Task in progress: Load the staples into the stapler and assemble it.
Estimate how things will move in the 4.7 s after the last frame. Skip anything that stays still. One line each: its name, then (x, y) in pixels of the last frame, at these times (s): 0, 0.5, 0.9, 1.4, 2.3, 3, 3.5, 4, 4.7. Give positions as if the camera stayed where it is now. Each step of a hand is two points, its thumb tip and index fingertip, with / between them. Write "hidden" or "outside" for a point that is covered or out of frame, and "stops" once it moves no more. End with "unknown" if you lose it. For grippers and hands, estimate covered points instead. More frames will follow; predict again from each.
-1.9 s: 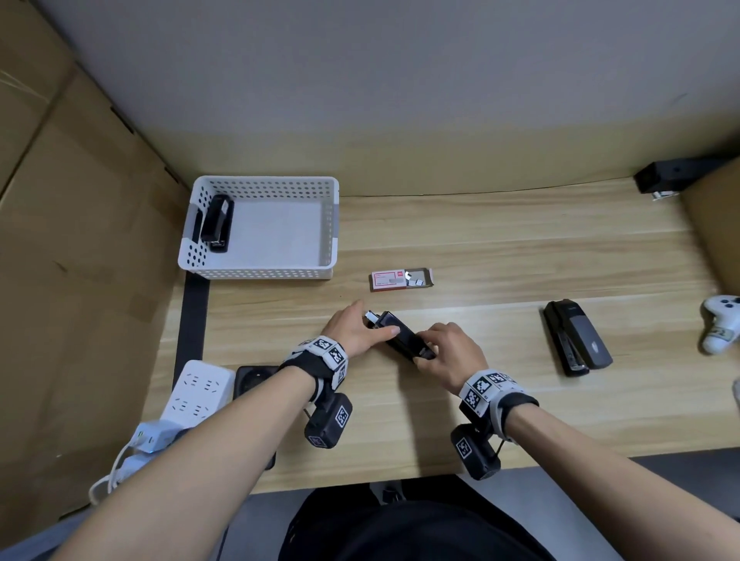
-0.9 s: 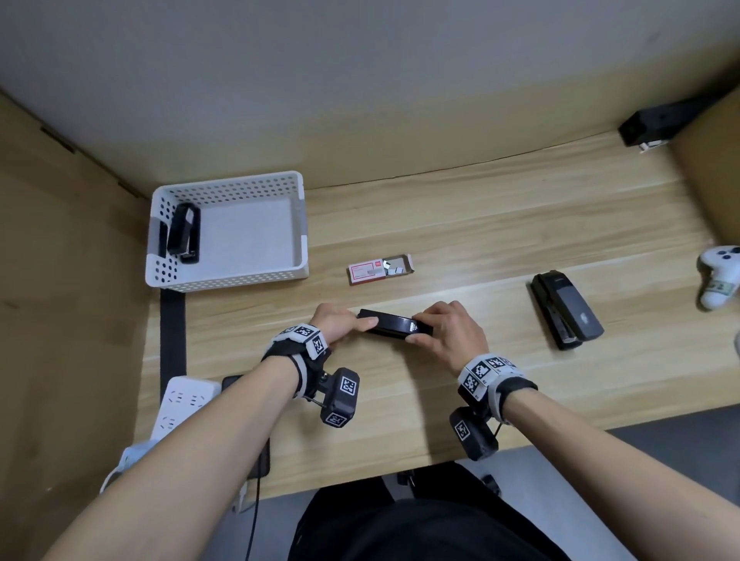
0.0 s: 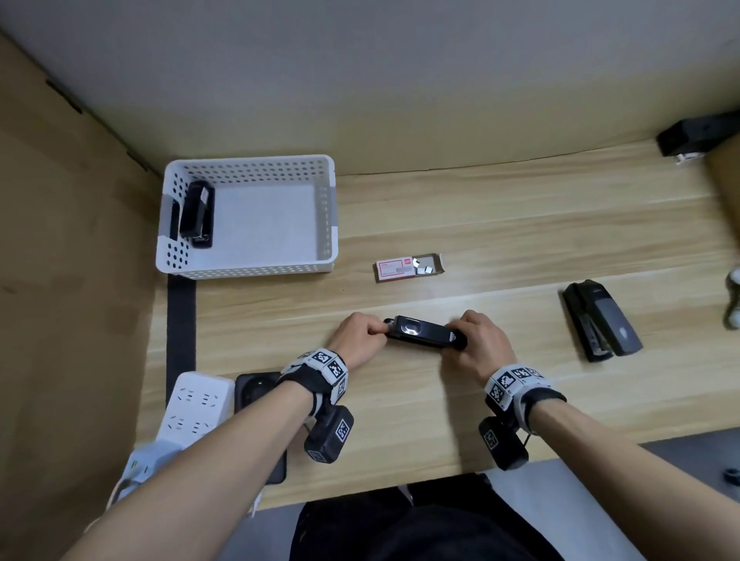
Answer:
slim black stapler: (424, 333) (424, 332) (424, 330) (427, 331) (421, 354) (417, 355) (407, 341) (371, 310) (232, 215)
left hand: (380, 339)/(390, 345) (381, 344)/(392, 350) (391, 310)/(395, 313) (420, 318)/(382, 304) (428, 362)/(417, 347) (400, 347)/(427, 328) (317, 338)/(321, 317) (239, 290)/(238, 269) (160, 238)/(167, 233)
right hand: (449, 353)/(445, 334) (445, 353)/(445, 332) (447, 352)/(444, 331) (460, 353)/(459, 333) (475, 344)/(470, 347) (468, 343)/(465, 348) (394, 337)/(407, 312) (362, 298)/(372, 281) (215, 191)/(234, 202)

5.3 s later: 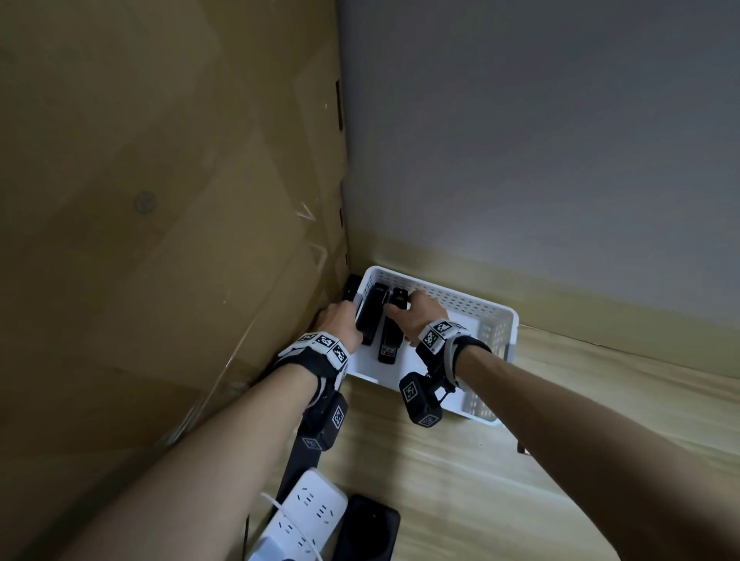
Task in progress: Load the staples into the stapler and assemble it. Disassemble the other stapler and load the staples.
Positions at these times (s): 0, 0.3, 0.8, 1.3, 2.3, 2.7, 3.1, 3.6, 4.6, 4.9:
black stapler with grey top: hidden hidden hidden hidden outside outside outside (551, 556) (576, 545) (571, 541)
left hand: (350, 331)/(348, 320) (350, 332)/(348, 322) (348, 332)/(350, 320) (435, 333)/(440, 311) outside/(666, 557) outside/(628, 542) outside/(539, 534) (526, 560)/(530, 535) outside/(563, 539) outside/(569, 536)
right hand: (381, 305)/(401, 316) (384, 305)/(394, 327) (385, 301)/(396, 328) (501, 355)/(488, 360) outside outside outside/(558, 556) outside/(574, 549) outside/(583, 526) outside/(576, 527)

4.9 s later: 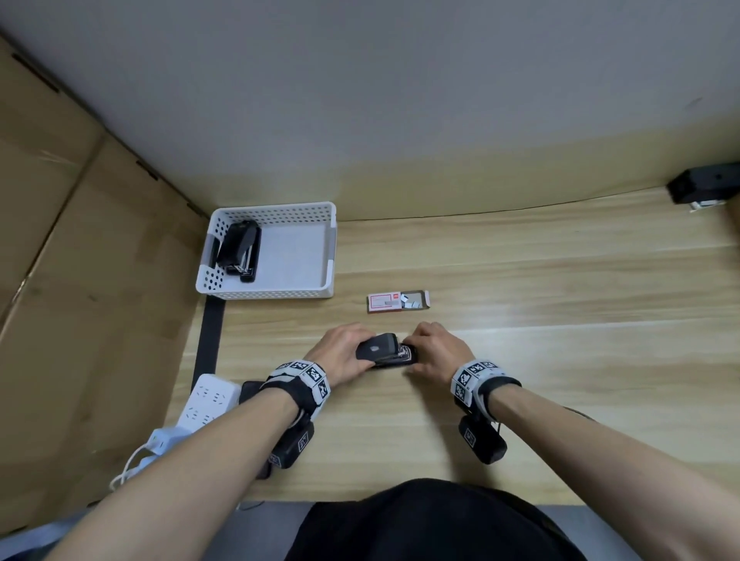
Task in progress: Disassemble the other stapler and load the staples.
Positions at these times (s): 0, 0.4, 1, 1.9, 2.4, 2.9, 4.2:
black stapler with grey top: (385, 350) (373, 353) (356, 355) (346, 356) (355, 355) stops
left hand: (375, 358)/(377, 345) (353, 363)/(359, 341) (325, 366)/(327, 345) (286, 360)/(297, 346) (313, 351)/(335, 330) (377, 303)/(388, 297) (383, 304)/(387, 288)
right hand: (405, 371)/(405, 346) (403, 366)/(399, 343) (401, 365)/(398, 345) (398, 366)/(398, 346) (408, 357)/(402, 339) (417, 298)/(416, 297) (413, 301)/(415, 296)

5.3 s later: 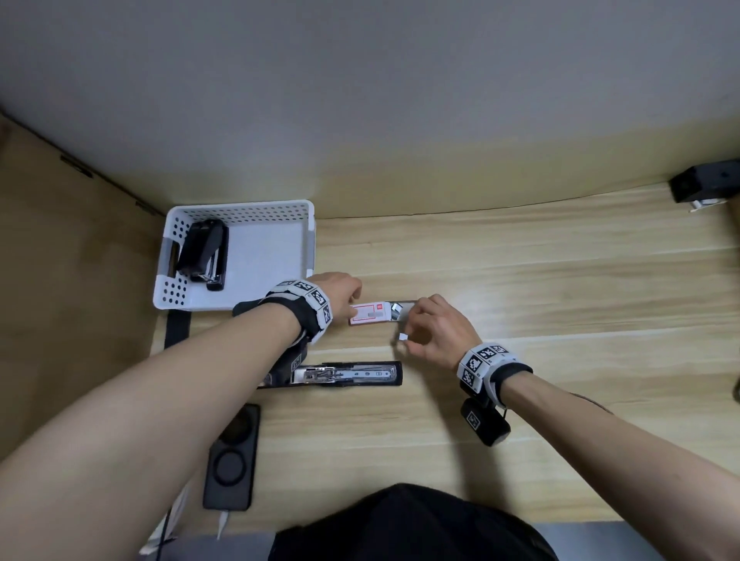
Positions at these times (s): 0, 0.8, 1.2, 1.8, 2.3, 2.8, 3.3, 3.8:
black stapler with grey top: (330, 375) (339, 383) (339, 379) (348, 378) (354, 375) stops
left hand: (355, 310)/(353, 300) (341, 380)/(332, 355) (316, 393)/(324, 363) (326, 386)/(324, 369) (368, 335)/(360, 330) (365, 338)/(359, 330) (363, 342)/(372, 316) (358, 347)/(371, 312)
right hand: (403, 346)/(412, 340) (384, 382)/(388, 378) (381, 379)/(383, 375) (387, 379)/(388, 366) (425, 334)/(423, 329) (396, 308)/(391, 303) (394, 313)/(394, 310) (400, 319)/(399, 311)

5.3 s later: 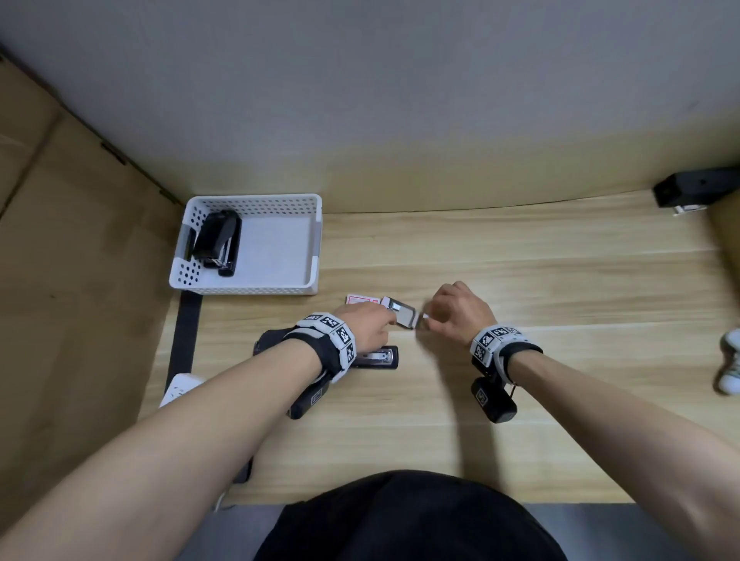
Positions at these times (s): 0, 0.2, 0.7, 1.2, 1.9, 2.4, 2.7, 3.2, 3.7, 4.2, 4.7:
black stapler with grey top: (364, 359) (305, 355) (321, 354) stops
short silver staple strip: (425, 316) (448, 343) (458, 362) hidden hidden hidden hidden hidden (418, 355) (407, 353) (377, 355)
left hand: (380, 329)/(392, 323) (388, 354)/(389, 351) (377, 371)/(385, 352) (376, 372)/(384, 354) (366, 374)/(375, 359) (359, 386)/(371, 356) (359, 386)/(374, 353) (355, 387)/(362, 354) (356, 388)/(363, 352) (353, 386)/(360, 350) (347, 386)/(353, 359)
right hand: (424, 322)/(430, 316) (449, 347)/(452, 344) (461, 368)/(461, 367) (475, 387)/(461, 385) (452, 369)/(452, 364) (438, 361)/(436, 366) (421, 374)/(420, 376) (415, 363)/(411, 362) (415, 369)/(412, 352) (406, 356)/(406, 354) (377, 359)/(379, 354)

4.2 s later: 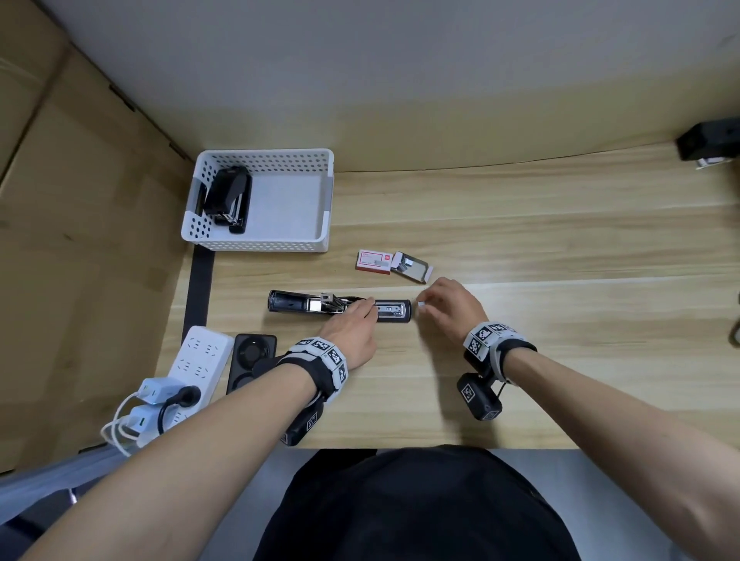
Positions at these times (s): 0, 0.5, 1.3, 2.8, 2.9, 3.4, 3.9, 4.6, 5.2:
short silver staple strip: (421, 305) (391, 306) hidden hidden hidden hidden hidden hidden hidden
left hand: (368, 336)/(374, 303) (361, 335)/(367, 311) (361, 335)/(368, 324) (384, 315)/(385, 303) (383, 312)/(385, 302) (379, 316)/(380, 305) (379, 320)/(382, 308) stops
right hand: (421, 308)/(420, 307) (392, 310)/(394, 306) (395, 309)/(399, 304) (400, 268)/(403, 265) (398, 268)/(404, 266) (403, 266)/(407, 265) (433, 280)/(432, 280) (445, 321)/(450, 307) (446, 303)/(443, 306)

